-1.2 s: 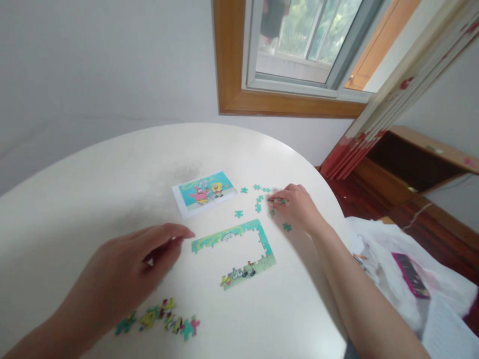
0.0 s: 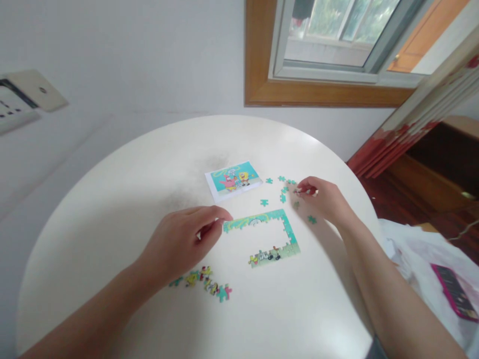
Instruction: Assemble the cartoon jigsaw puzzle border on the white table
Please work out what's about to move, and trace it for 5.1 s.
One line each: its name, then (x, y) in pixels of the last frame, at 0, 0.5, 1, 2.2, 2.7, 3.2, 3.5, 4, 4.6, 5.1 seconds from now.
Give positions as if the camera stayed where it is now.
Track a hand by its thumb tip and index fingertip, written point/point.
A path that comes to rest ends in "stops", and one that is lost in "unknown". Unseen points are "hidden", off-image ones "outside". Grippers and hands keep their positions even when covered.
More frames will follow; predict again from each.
yellow and purple puzzle piece: (296, 190) (252, 235) (250, 235) (246, 248) (245, 249) (246, 253) (247, 240) (256, 238) (254, 246) (253, 243)
left hand: (218, 223)/(226, 222) (243, 236)/(249, 236) (239, 236)/(240, 249) (242, 242)/(240, 252) (241, 241)/(241, 253) (242, 250)/(240, 256) (241, 236)/(243, 245) (248, 252)/(247, 263) (246, 256)/(247, 238) (246, 249)/(247, 238)
right hand: (302, 194)/(297, 191) (257, 234)/(252, 235) (260, 232)/(250, 232) (255, 242)/(252, 247) (257, 241)/(251, 247) (255, 243)/(253, 251) (254, 249)/(252, 252) (255, 233)/(258, 240) (252, 239)/(263, 249) (251, 236)/(262, 245)

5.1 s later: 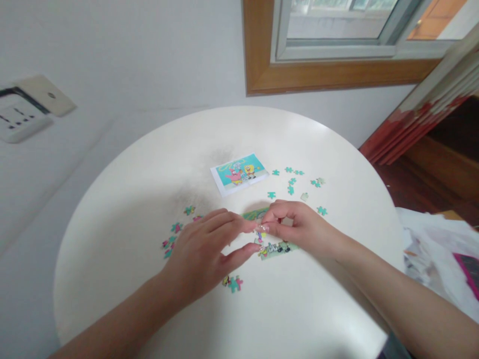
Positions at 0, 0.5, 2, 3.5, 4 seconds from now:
yellow and purple puzzle piece: (260, 236) (257, 238) (257, 253) stops
left hand: (254, 242)/(254, 231) (254, 244)/(255, 233) (254, 261)/(251, 254) (252, 261)/(256, 256) (252, 258)/(254, 253)
right hand: (259, 229)/(270, 238) (259, 229)/(256, 235) (285, 261)/(265, 260) (285, 259)/(262, 256) (284, 257)/(262, 256)

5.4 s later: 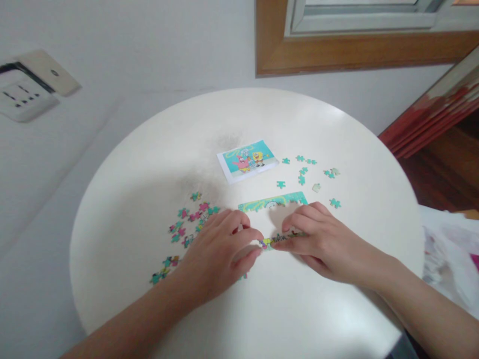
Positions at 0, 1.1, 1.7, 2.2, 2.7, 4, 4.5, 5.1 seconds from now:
left hand: (253, 245)/(258, 245) (254, 245)/(259, 242) (247, 239)/(255, 237) (252, 243)/(259, 238) (252, 245)/(259, 239) (251, 241)/(259, 237) (248, 235)/(255, 229) (243, 228)/(249, 224)
right hand: (290, 247)/(268, 247) (317, 207)/(301, 200) (338, 187)/(328, 188) (332, 196)/(318, 200) (334, 197)/(318, 200) (393, 169)/(400, 159) (361, 169)/(357, 153) (342, 172)/(334, 169)

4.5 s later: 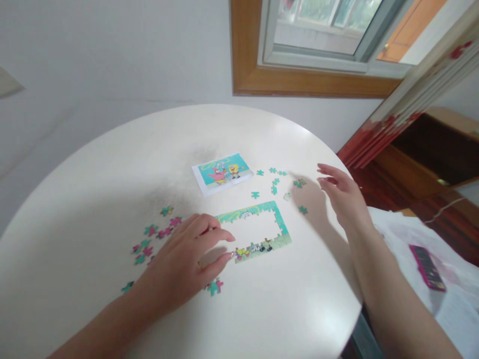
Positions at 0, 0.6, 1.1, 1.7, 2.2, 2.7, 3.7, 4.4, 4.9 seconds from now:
pale green edge puzzle piece: (302, 182) (303, 180) (305, 181) (310, 180) (253, 234) (240, 249) (235, 256) (233, 257) (232, 260)
left hand: (223, 248)/(230, 242) (218, 241)/(224, 237) (219, 242)/(226, 238) (220, 242)/(226, 237) (224, 246)/(234, 237) (231, 250)/(236, 256) (226, 252)/(223, 259) (225, 254)/(220, 263) (220, 265)/(223, 252)
right hand: (321, 180)/(318, 167) (309, 183)/(303, 181) (306, 184)/(309, 181) (311, 181)/(307, 177) (255, 243)/(256, 234) (237, 259)/(247, 250) (259, 258)/(239, 264) (260, 257)/(239, 264) (258, 258)/(242, 265)

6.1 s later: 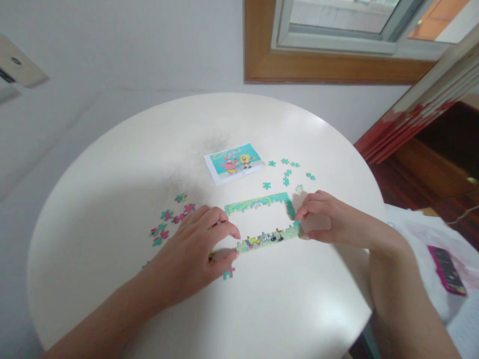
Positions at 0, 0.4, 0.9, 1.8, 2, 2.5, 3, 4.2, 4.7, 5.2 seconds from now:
pale green corner puzzle piece: (299, 188) (299, 188) (299, 188) (299, 188) (300, 187) (302, 189) (303, 190) (240, 245) (229, 244) (234, 248)
left hand: (229, 248)/(235, 241) (229, 249)/(234, 241) (230, 250)/(237, 245) (228, 233)/(232, 229) (215, 220)/(223, 215) (200, 211)/(211, 206) (207, 214)/(216, 209) (233, 242)/(234, 247) (223, 242)/(223, 248) (225, 245)/(224, 251)
right hand: (306, 233)/(299, 225) (308, 232)/(308, 227) (306, 233)/(306, 229) (317, 194)/(309, 193) (309, 189)/(303, 183) (304, 189)/(300, 187) (304, 190)/(303, 190) (255, 238)/(244, 242) (258, 258)/(243, 259) (254, 257)/(245, 258)

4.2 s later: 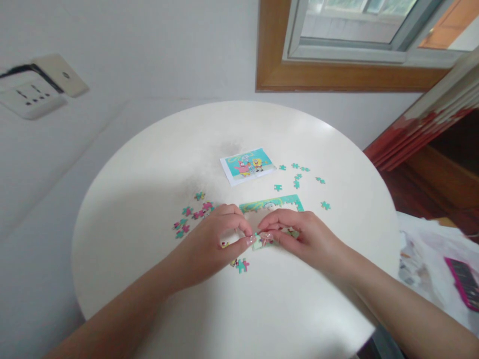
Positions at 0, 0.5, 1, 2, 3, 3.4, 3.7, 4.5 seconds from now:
pale green corner puzzle piece: (257, 239) (244, 241) (247, 244) (251, 239) (251, 243) stops
left hand: (249, 237)/(250, 242) (238, 238)/(238, 244) (240, 241)/(239, 247) (241, 238)/(252, 230) (243, 247)/(248, 239) (241, 247)/(246, 241) (240, 245)/(246, 238) (243, 249)/(244, 242)
right hand: (270, 233)/(260, 236) (271, 253)/(257, 254) stops

